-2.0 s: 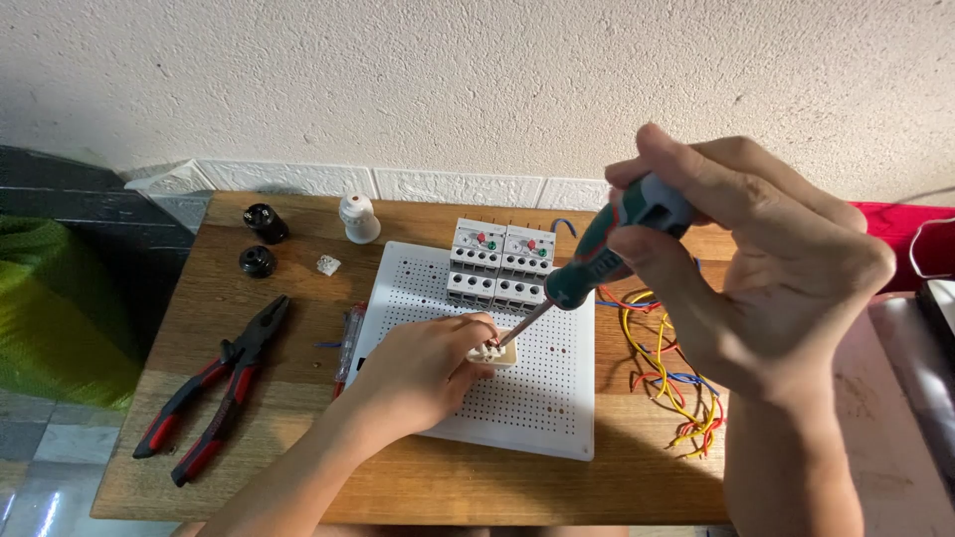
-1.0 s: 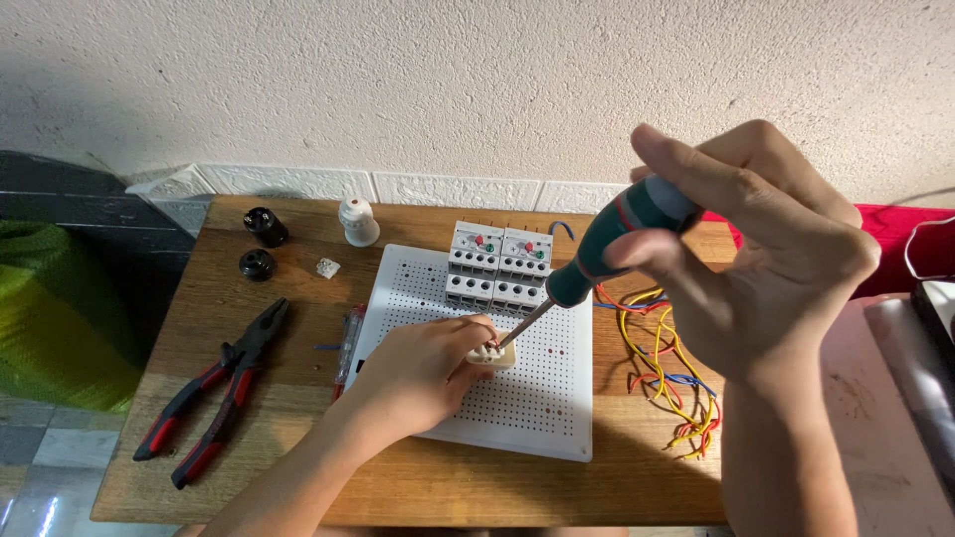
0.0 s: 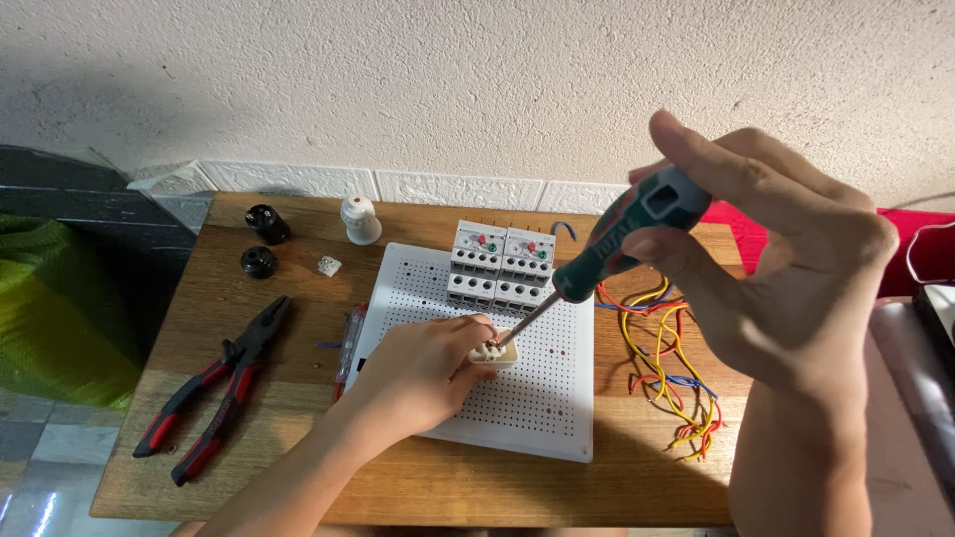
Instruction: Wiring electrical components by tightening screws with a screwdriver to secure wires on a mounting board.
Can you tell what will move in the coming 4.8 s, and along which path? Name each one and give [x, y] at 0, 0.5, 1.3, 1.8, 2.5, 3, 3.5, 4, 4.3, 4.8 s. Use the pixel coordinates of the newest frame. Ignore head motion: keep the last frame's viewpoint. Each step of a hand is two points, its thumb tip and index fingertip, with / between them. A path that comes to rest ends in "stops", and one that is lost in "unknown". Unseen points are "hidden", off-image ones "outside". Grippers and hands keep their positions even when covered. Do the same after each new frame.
green and red screwdriver: [603, 255] [598, 255] [599, 254] [606, 255] [599, 260] [592, 264] [655, 246] [670, 285] [644, 301] [628, 316]
left hand: [495, 365]/[487, 343] [494, 364]/[486, 345] [500, 369]/[487, 344] [498, 367]/[487, 344] [507, 365]/[486, 351] [494, 362]/[481, 352] [495, 362]/[501, 334] [494, 361]/[504, 307] [495, 360]/[503, 305] [497, 369]/[501, 294]
right hand: [623, 225]/[668, 126] [636, 222]/[651, 117] [618, 215]/[648, 124] [577, 234]/[661, 123] [588, 240]/[660, 126] [605, 244]/[657, 136] [768, 173]/[776, 77] [685, 198]/[674, 183] [642, 228]/[637, 244] [604, 250]/[617, 239]

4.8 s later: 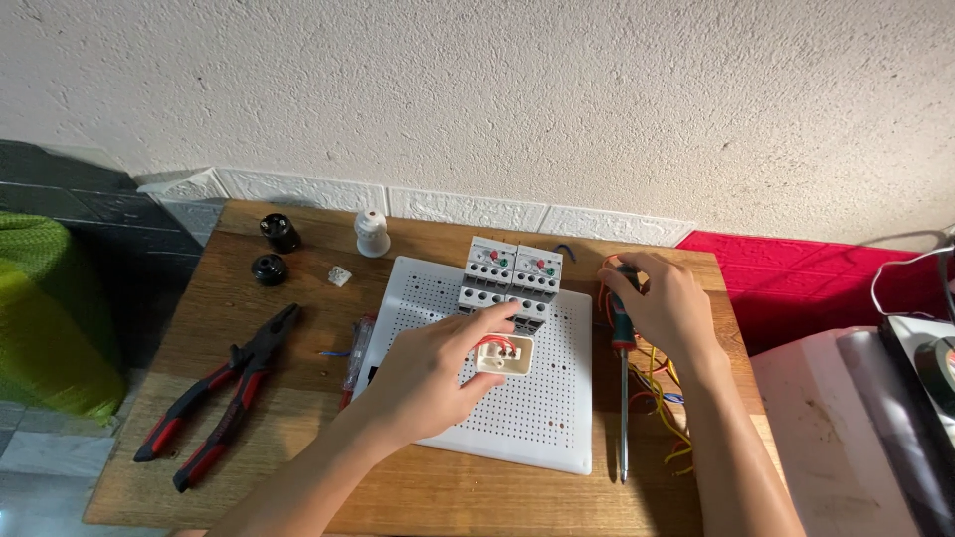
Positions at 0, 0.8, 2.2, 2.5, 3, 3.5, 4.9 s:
small white switch with red wires: [504, 355] [492, 353] [507, 344] [506, 341] [514, 346] [520, 351] [513, 391]
left hand: [504, 381]/[513, 308] [503, 385]/[490, 267] [498, 365]/[472, 257] [501, 359]/[514, 305] [506, 366]/[506, 348] [517, 377]/[501, 374] [487, 397]/[515, 378]
right hand: [603, 272]/[614, 263] [520, 361]/[473, 350] [529, 353]/[543, 334] [534, 334]/[539, 308] [542, 349]/[523, 322] [546, 367]/[513, 323] [543, 392]/[516, 362]

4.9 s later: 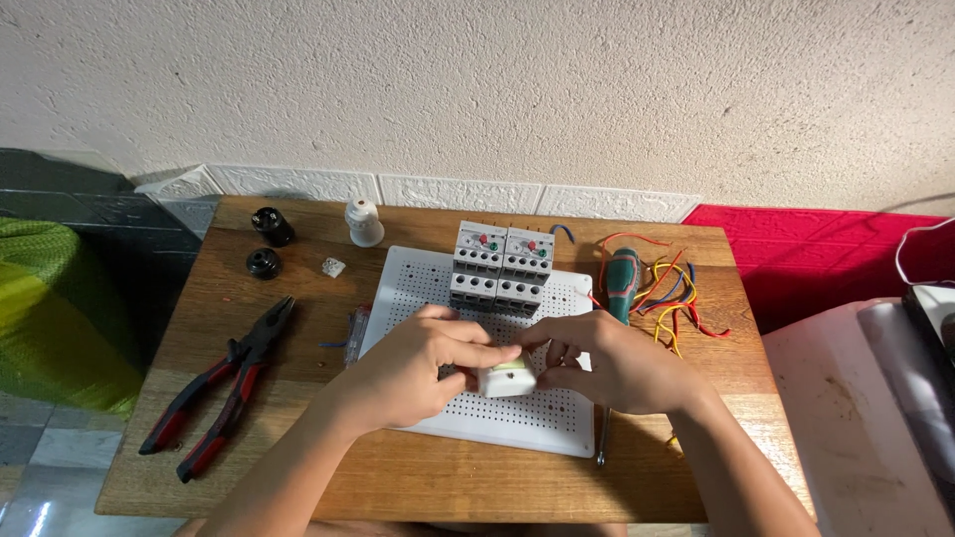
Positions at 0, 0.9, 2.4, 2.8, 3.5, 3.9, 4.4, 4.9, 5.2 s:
green and red screwdriver: [618, 313] [618, 313] [618, 313] [618, 313] [618, 313] [613, 325] [625, 318] [649, 295] [720, 295]
small white switch with red wires: [507, 376] [503, 392] [500, 398] stops
left hand: [481, 383]/[509, 363] [485, 418]/[504, 392] [480, 412]/[489, 396] [478, 408]/[488, 397] [473, 398]/[509, 386] [469, 406]/[492, 393] [471, 413]/[495, 393] [475, 418]/[495, 392] [473, 411]/[506, 389]
right hand: [537, 376]/[509, 346] [530, 392]/[506, 377] [522, 426]/[515, 385] [530, 418]/[511, 389] [627, 275]/[642, 264] [607, 284]/[634, 257] [626, 278]/[651, 242] [668, 250]/[687, 201] [778, 255]/[821, 179]

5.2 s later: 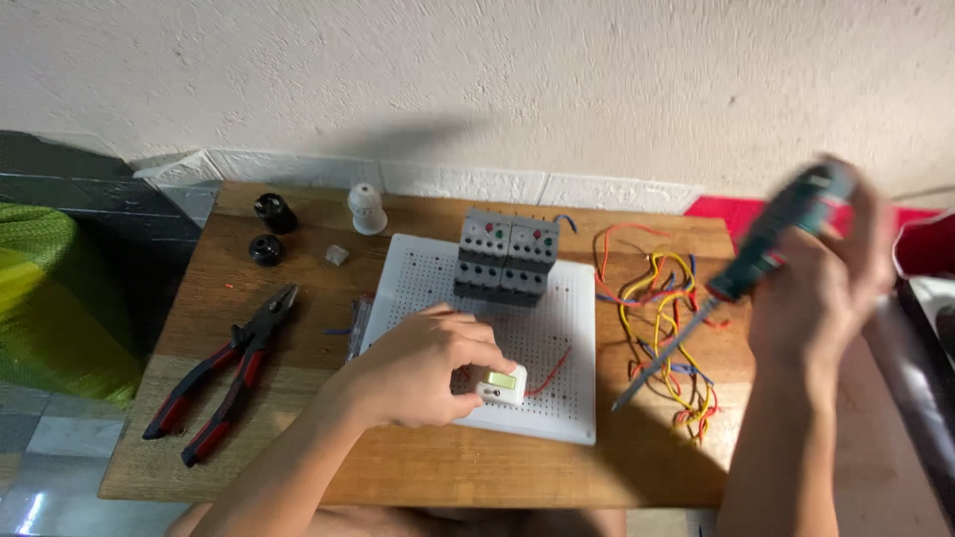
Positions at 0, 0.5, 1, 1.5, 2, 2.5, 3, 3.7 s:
green and red screwdriver: [739, 276] [592, 345] [574, 322] [590, 317] [574, 316] stops
left hand: [478, 397]/[511, 376] [489, 400]/[495, 404] [491, 403]/[512, 394] stops
right hand: [784, 243]/[829, 169] [638, 348]/[727, 220] [606, 343]/[689, 231] [634, 333]/[735, 222] [600, 335]/[693, 226] [563, 330]/[672, 220] [571, 326]/[686, 219] [666, 334]/[660, 238]

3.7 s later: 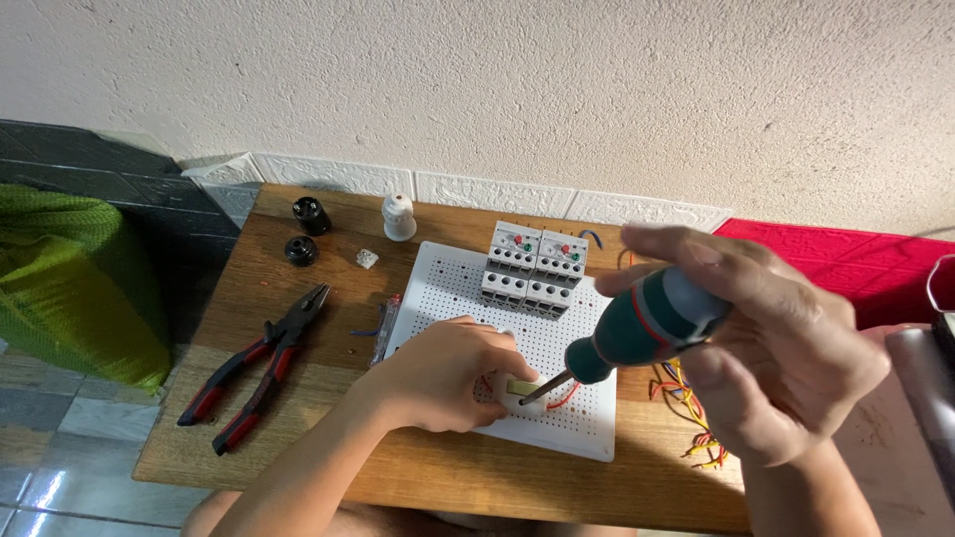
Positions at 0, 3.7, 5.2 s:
green and red screwdriver: [615, 343] [609, 328] [601, 371]
left hand: [510, 413]/[528, 403] [481, 409]/[511, 395] [490, 410]/[486, 412]
right hand: [701, 358]/[698, 264] [715, 312]/[695, 228] [704, 421]/[669, 323]

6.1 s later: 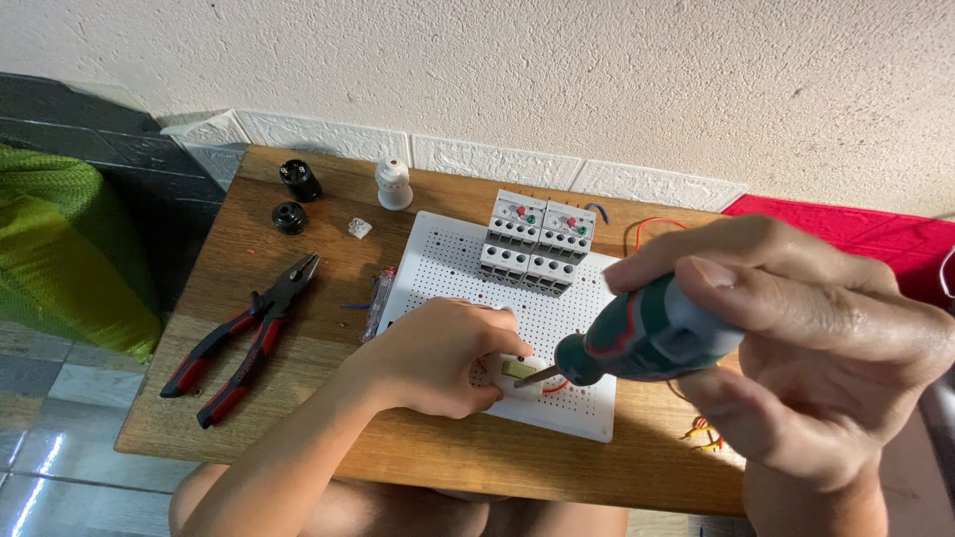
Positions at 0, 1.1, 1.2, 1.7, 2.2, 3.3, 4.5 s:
green and red screwdriver: [609, 346] [603, 368] [601, 366] [604, 373] [603, 360] [611, 338] [615, 336]
right hand: [702, 381]/[700, 276] [697, 429]/[675, 330] [676, 444]/[676, 328] [704, 414]/[679, 329] [685, 419]/[667, 340] [632, 403]/[673, 247] [631, 407]/[675, 250]

